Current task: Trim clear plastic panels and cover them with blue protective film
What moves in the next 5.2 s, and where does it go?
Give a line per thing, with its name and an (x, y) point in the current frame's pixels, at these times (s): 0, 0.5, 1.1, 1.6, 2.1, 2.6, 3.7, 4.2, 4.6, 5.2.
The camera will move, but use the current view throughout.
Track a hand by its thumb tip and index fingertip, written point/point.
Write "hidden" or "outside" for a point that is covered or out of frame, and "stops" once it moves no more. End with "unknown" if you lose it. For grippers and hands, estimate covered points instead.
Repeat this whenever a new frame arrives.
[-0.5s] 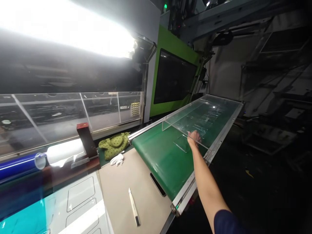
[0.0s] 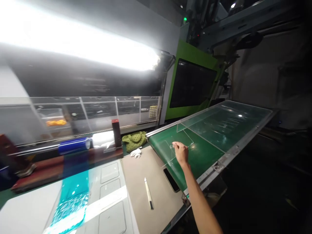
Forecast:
clear plastic panel: (184, 138) hidden hidden hidden hidden hidden hidden hidden hidden outside

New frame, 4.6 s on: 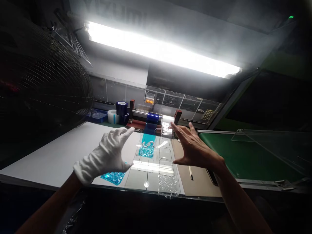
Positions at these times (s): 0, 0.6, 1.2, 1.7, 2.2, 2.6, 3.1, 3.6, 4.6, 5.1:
utility knife: (191, 172) (191, 172) (191, 172) (191, 172) (192, 174) (180, 179) (165, 214) (162, 220) (197, 177) (197, 178)
clear plastic panel: (133, 147) (144, 168) (152, 180) (147, 182) (143, 184) (153, 198) (150, 222) (151, 218) (156, 197) (172, 192)
clear plastic panel: (164, 148) (168, 162) (186, 168) (179, 150) stops
clear plastic sprue: (148, 145) (157, 158) hidden hidden hidden hidden hidden hidden hidden hidden
left hand: (134, 160)/(136, 129) (148, 178)/(148, 145) (158, 187)/(160, 158) unknown
right hand: (170, 161)/(169, 124) (175, 179)/(173, 142) (204, 179)/(190, 151) (178, 153)/(181, 141) (190, 160)/(190, 162) (183, 174)/(179, 180) outside/(161, 217) outside/(166, 227) (190, 171)/(189, 164) (179, 195)/(176, 166)

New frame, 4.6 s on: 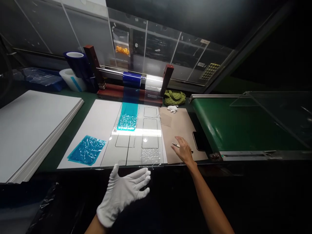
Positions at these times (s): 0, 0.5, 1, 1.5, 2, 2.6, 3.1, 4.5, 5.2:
clear plastic panel: (131, 177) (151, 168) (149, 141) stops
clear plastic panel: (166, 120) (166, 120) (166, 120) (166, 120) (164, 120) (165, 141) (139, 187) (134, 194) (123, 167)
clear plastic sprue: hidden hidden hidden hidden (158, 116) (170, 137) (148, 174) (138, 190) hidden
left hand: (119, 165)/(146, 170) (145, 151)/(164, 151) (134, 171)/(151, 168) (137, 171)/(150, 167) (141, 179)/(147, 171) (161, 180)/(143, 155) (137, 196)/(132, 164) (130, 211)/(136, 174) (119, 166)/(129, 158)
right hand: (173, 146)/(174, 138) (154, 180)/(154, 147) (152, 142)/(153, 128) (150, 141)/(149, 129) (161, 117)/(161, 114) (173, 134)/(171, 135) (159, 162)/(151, 162) (139, 183)/(138, 193) unknown

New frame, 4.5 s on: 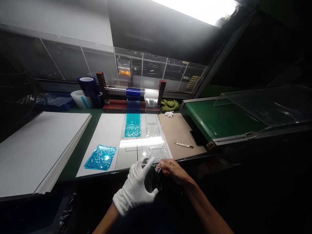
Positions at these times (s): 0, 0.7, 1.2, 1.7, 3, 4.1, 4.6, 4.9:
utility knife: (184, 145) (184, 145) (184, 145) (182, 144) (153, 189) (174, 157) (188, 144) (188, 144)
clear plastic panel: (153, 180) (139, 163) (137, 162) (136, 161) (142, 194) (143, 175) (144, 157) (153, 153)
left hand: (154, 188)/(154, 158) (138, 158)/(143, 154) unknown

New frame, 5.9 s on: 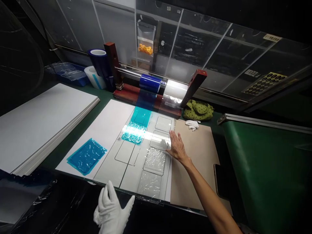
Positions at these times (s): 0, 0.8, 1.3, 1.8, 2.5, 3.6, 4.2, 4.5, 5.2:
utility knife: (204, 185) (204, 185) (204, 185) (204, 185) (204, 185) (202, 181) (161, 171) (156, 168) (186, 185)
blue protective film strip: (137, 125) (138, 125) hidden hidden (118, 152) (125, 148) (127, 145) stops
left hand: (129, 192)/(108, 182) (128, 125)/(126, 124) unknown
right hand: (167, 147)/(170, 131) (170, 170)/(175, 156) unknown

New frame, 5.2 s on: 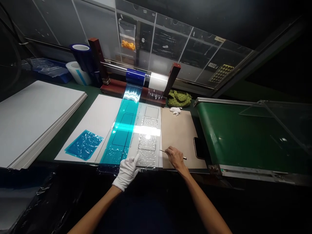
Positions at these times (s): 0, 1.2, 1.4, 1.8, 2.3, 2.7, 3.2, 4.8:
utility knife: (173, 154) (172, 158) (164, 151) (157, 146) (178, 150) (170, 171) (168, 184) (169, 150)
clear film piece: (147, 161) (147, 160) (147, 161) (147, 161) (139, 162) (119, 140) (119, 139) (123, 134)
left hand: (138, 167)/(139, 155) (135, 169)/(143, 166) (136, 171)/(145, 167) (135, 172)/(145, 168) (134, 161)/(139, 159) (121, 130)/(118, 131) (119, 127)/(117, 127) (143, 147)/(143, 140)
right hand: (167, 151)/(165, 152) (166, 157)/(164, 157) (158, 150)/(156, 152) (153, 146)/(153, 149) (173, 149)/(171, 150) (167, 168)/(165, 168) (163, 180)/(161, 179) (165, 147)/(164, 147)

